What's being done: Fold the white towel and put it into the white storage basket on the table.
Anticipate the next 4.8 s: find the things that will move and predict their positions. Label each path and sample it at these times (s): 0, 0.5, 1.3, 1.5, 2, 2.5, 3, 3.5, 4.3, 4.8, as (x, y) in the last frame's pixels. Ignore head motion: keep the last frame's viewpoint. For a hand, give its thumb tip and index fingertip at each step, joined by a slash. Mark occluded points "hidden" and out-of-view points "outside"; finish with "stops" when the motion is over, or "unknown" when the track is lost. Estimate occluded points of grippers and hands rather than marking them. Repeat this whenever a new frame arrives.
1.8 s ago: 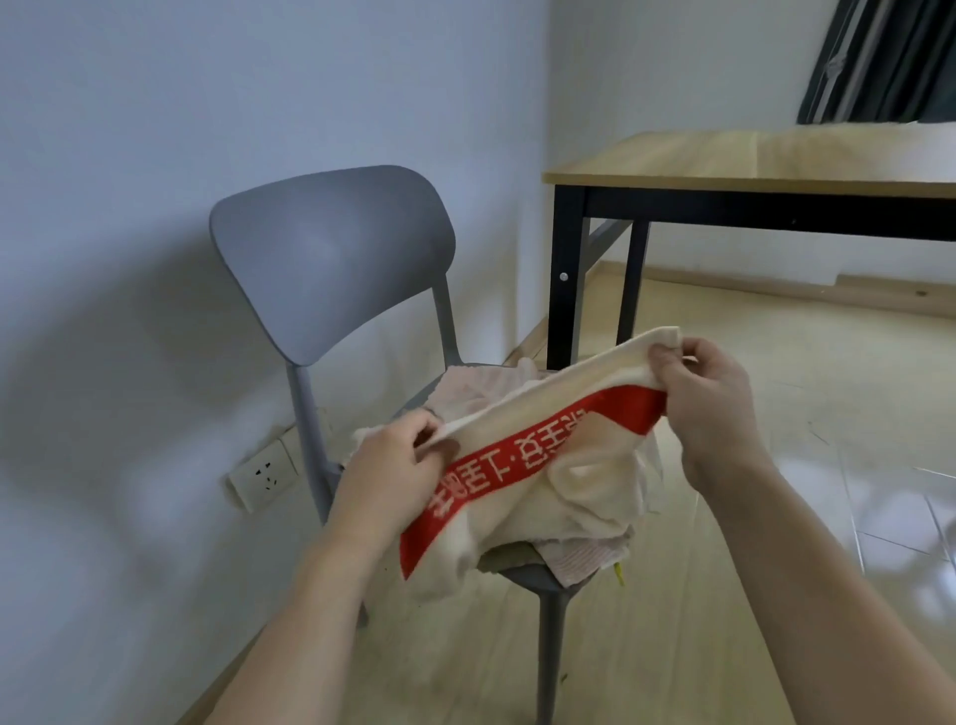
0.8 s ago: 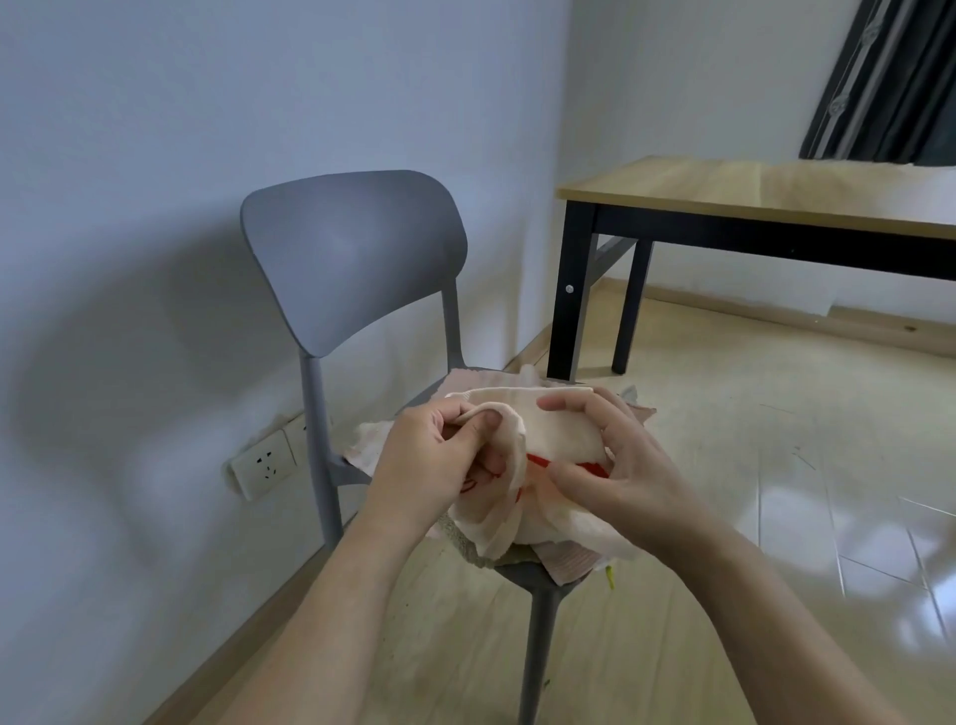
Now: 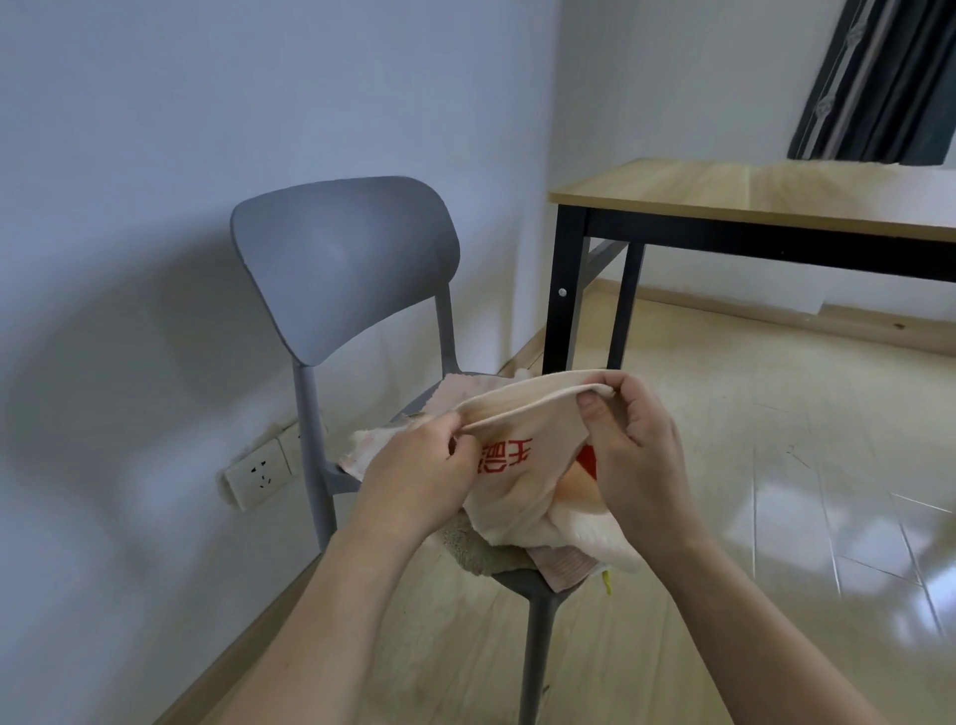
white towel with red lettering: (535, 471) (568, 280) hidden hidden outside outside (575, 597) (530, 494) (522, 470) (529, 481)
left hand: (466, 427)/(477, 446) outside/(405, 44) unknown
right hand: (589, 388)/(574, 390) outside unknown

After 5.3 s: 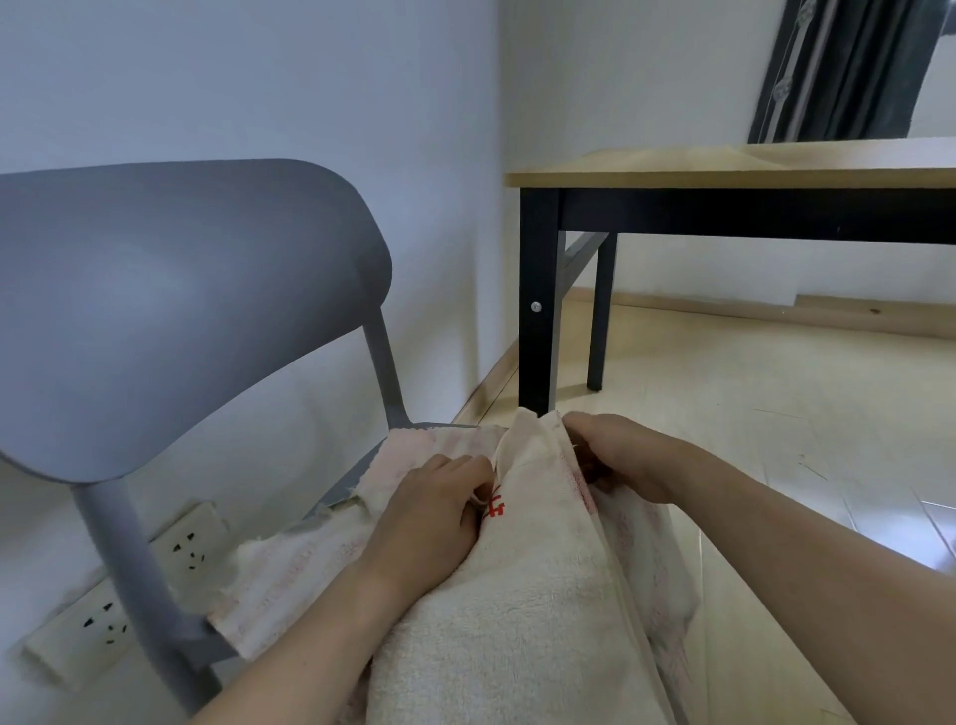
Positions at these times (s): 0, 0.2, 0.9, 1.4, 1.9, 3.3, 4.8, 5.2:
white towel with red lettering: (523, 598) (519, 600) outside outside outside outside outside hidden
left hand: (472, 494)/(488, 501) (467, 482)/(475, 492) (491, 480)/(546, 505) (497, 580)/(573, 649) (490, 569)/(538, 610) (366, 578)/(392, 591) (594, 629)/(645, 543) unknown
right hand: (551, 428)/(557, 463) (535, 404)/(537, 436) (812, 444)/(769, 510) (848, 542)/(859, 536) (900, 591)/outside outside/(748, 721) outside/(904, 582) unknown

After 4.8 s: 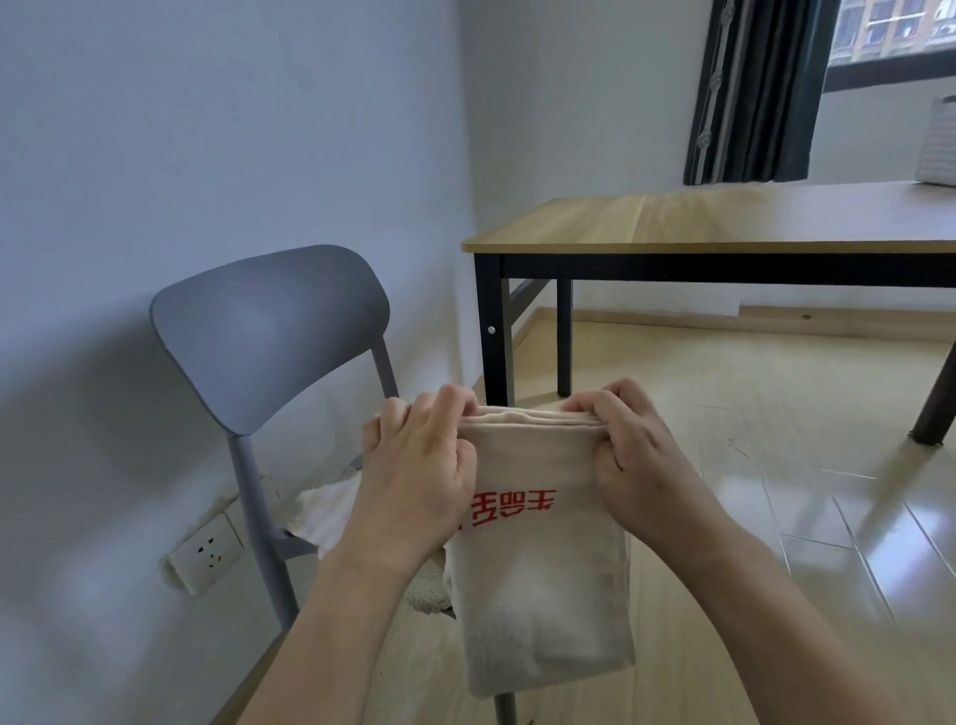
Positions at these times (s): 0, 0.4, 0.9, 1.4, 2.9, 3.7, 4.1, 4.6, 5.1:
white towel with red lettering: (538, 550) (536, 494) (456, 336) (473, 563) (475, 538) (470, 515) (471, 506) (474, 494) (497, 502)
left hand: (457, 428)/(478, 409) (426, 301)/(417, 317) (356, 223)/(358, 222) (413, 628)/(416, 615) (417, 593)/(425, 570) (428, 487)/(416, 492) (425, 485)/(417, 492) (419, 469)/(413, 475) (459, 449)/(443, 481)
right hand: (594, 421)/(557, 416) (603, 313)/(604, 340) (544, 217)/(537, 204) (553, 600)/(545, 591) (540, 564)/(524, 560) (494, 470)/(514, 492) (496, 453)/(514, 482) (498, 429)/(507, 440) (524, 433)/(517, 443)

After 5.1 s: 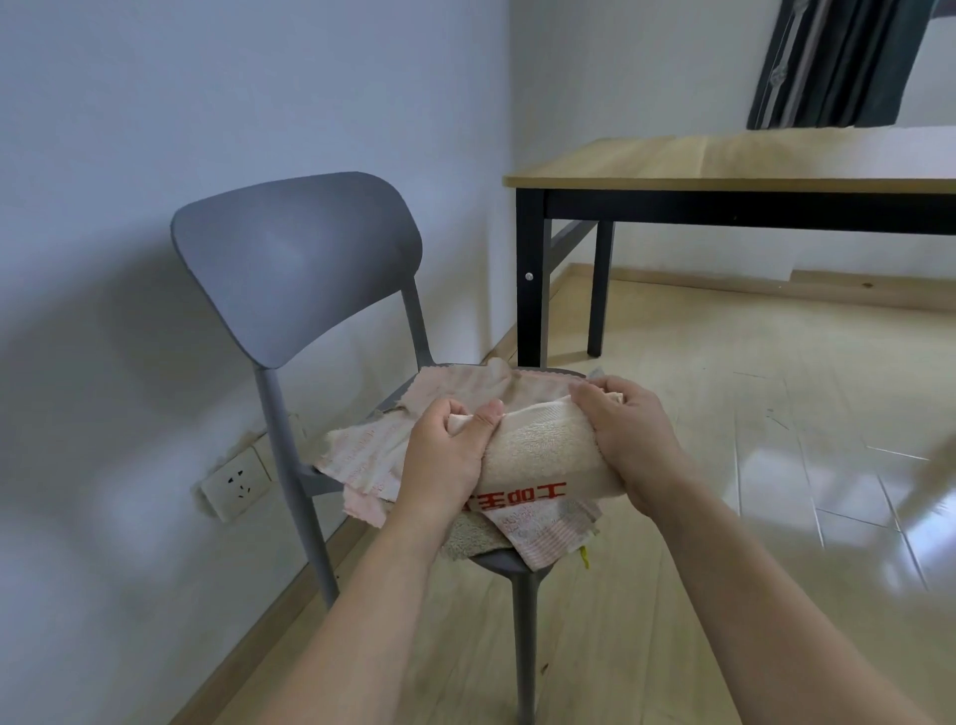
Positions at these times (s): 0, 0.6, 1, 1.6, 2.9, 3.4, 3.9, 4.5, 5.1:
white towel with red lettering: (538, 453) (541, 477) (538, 496) (541, 356) outside outside outside outside outside
left hand: (499, 395)/(479, 428) (500, 413)/(498, 446) (482, 414)/(475, 458) (503, 303)/(499, 339) outside outside outside outside outside
right hand: (571, 381)/(562, 392) (589, 417)/(605, 430) (578, 413)/(578, 448) (577, 312)/(584, 332) outside outside outside outside outside

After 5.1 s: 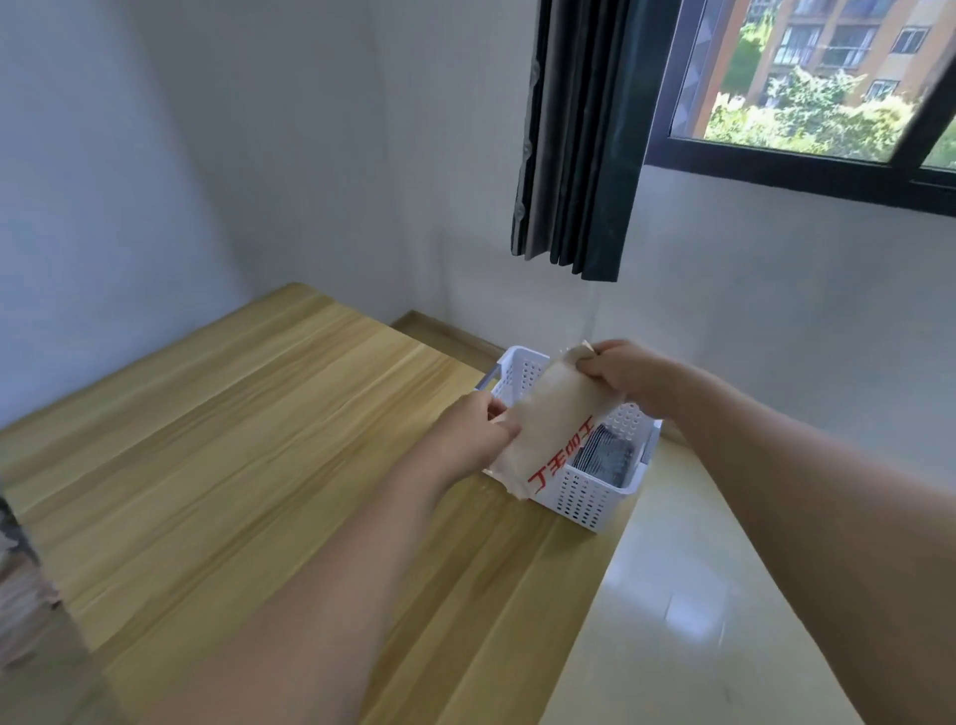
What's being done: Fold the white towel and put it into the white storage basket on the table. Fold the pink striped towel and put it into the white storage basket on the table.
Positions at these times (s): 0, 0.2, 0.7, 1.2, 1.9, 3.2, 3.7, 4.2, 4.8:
white towel with red lettering: (551, 423) (570, 379) (562, 438) (561, 445) (573, 420) hidden hidden hidden hidden
left hand: (517, 421)/(509, 427) (528, 382)/(525, 400) (539, 439)/(532, 444) (539, 453)/(530, 457) (430, 431)/(425, 407) outside outside outside outside
right hand: (578, 364)/(569, 372) (585, 330)/(576, 341) (569, 404)/(565, 407) (569, 414)/(564, 414) (501, 416)/(496, 384) outside outside outside outside

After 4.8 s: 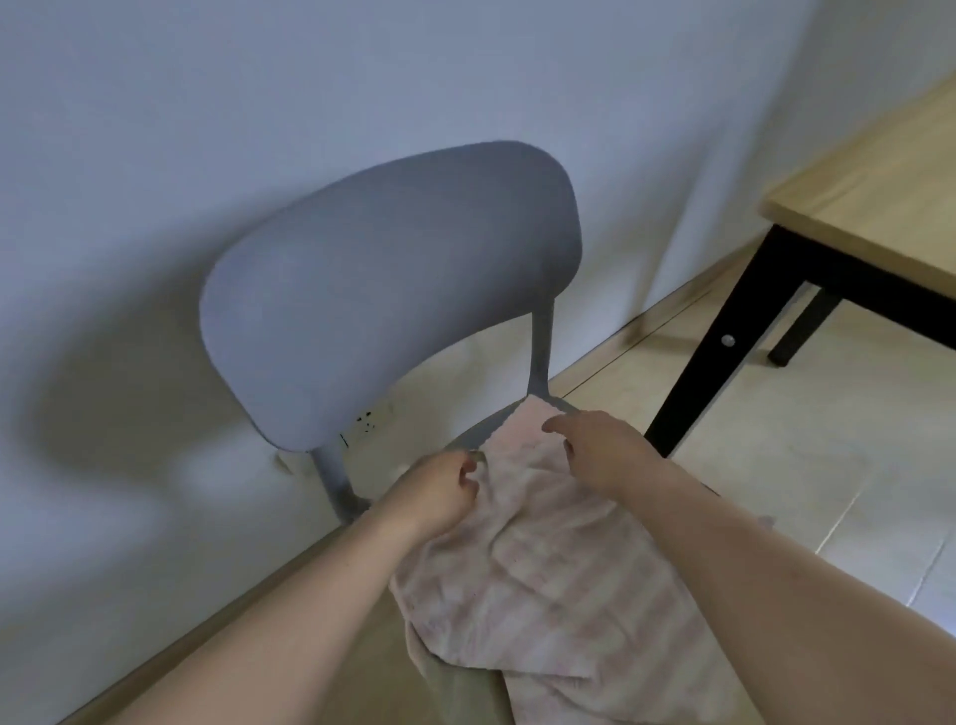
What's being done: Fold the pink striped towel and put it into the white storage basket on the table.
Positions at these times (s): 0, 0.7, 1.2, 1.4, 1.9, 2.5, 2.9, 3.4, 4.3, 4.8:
pink striped towel: (560, 576) (554, 609) (562, 627) (555, 706) hidden hidden hidden outside (573, 652) (570, 681)
left hand: (471, 475)/(474, 476) (480, 483)/(480, 482) (451, 461)/(441, 468) (422, 462)/(409, 477) outside unknown
right hand: (572, 442)/(542, 419) (616, 492)/(598, 495) (621, 457)/(628, 468) (694, 524)/(689, 534) unknown

